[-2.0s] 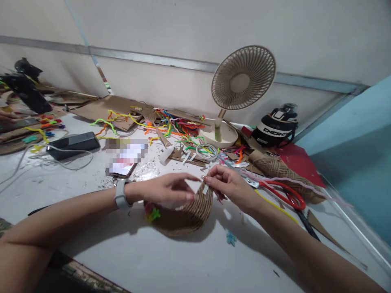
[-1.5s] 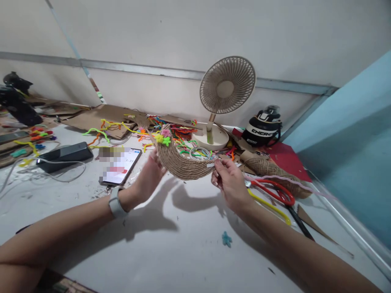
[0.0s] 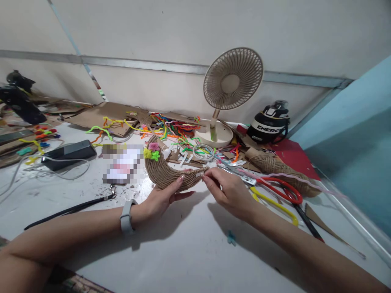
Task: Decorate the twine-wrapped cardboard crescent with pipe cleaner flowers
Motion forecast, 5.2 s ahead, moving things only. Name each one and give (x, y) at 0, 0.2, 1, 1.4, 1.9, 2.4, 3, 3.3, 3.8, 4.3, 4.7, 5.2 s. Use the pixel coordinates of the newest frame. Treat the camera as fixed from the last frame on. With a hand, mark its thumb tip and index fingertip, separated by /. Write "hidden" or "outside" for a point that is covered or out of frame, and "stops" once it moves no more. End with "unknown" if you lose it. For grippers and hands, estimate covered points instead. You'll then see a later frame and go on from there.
twine-wrapped cardboard crescent with flowers: (167, 177) (168, 178) (170, 181) (171, 181) (171, 182) stops
left hand: (183, 178)/(190, 168) (185, 181)/(192, 170) (188, 187)/(195, 175) (188, 189)/(195, 175) (188, 189)/(195, 175) (189, 191)/(196, 176) (189, 190)/(195, 177) (189, 189)/(196, 177) (190, 190)/(196, 178) (189, 188)/(196, 177) (189, 189)/(196, 178) (191, 191)/(197, 179)
right hand: (204, 179)/(205, 184) (206, 178)/(204, 181) (204, 185)/(205, 187) (204, 186)/(206, 188) (206, 187)/(207, 189) (205, 188)/(207, 190) (207, 190)/(208, 191) (208, 189)/(208, 191) (208, 190)/(207, 191) (207, 190)/(206, 190) (207, 189)/(207, 190) (204, 190)/(206, 192)

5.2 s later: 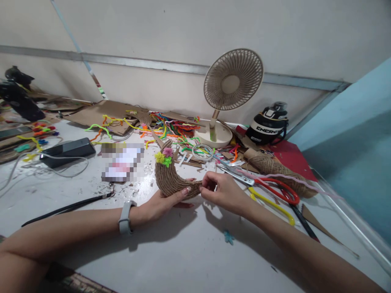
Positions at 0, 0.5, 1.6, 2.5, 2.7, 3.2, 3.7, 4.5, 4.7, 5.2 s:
twine-wrapped cardboard crescent with flowers: (171, 183) (171, 181) (170, 170) (181, 155) (196, 154) (209, 158) (214, 162) (216, 163) stops
left hand: (190, 190)/(196, 178) (190, 188)/(196, 177) (179, 170)/(183, 165) (187, 181)/(190, 176) (190, 186)/(196, 184) (192, 203)/(202, 195) (193, 190)/(192, 196) (193, 191)/(194, 199) stops
right hand: (202, 189)/(205, 191) (204, 188)/(205, 189) (205, 176)/(208, 188) (190, 187)/(188, 188) (197, 177)/(201, 180) (203, 169)/(208, 178) (197, 176)/(203, 181) (194, 184)/(199, 190) (194, 186)/(198, 191) (192, 188)/(197, 192)

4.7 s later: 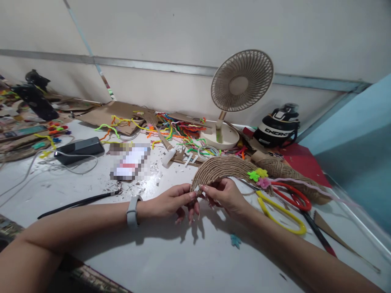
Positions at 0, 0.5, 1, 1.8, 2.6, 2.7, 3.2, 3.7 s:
twine-wrapped cardboard crescent with flowers: (223, 165) (222, 167) (221, 168) (222, 168) (228, 172) (229, 172) stops

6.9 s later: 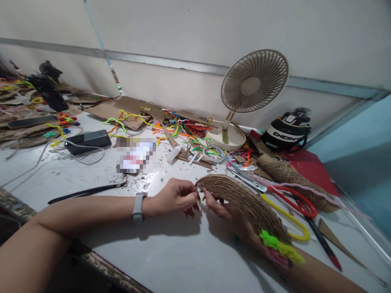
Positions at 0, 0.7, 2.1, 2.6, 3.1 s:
twine-wrapped cardboard crescent with flowers: (246, 203) (285, 159) (234, 204) (227, 198) (222, 192)
left hand: (201, 196)/(197, 202) (202, 201)/(194, 199) (195, 197)/(194, 196) (193, 191)/(195, 175) (174, 136)/(175, 128)

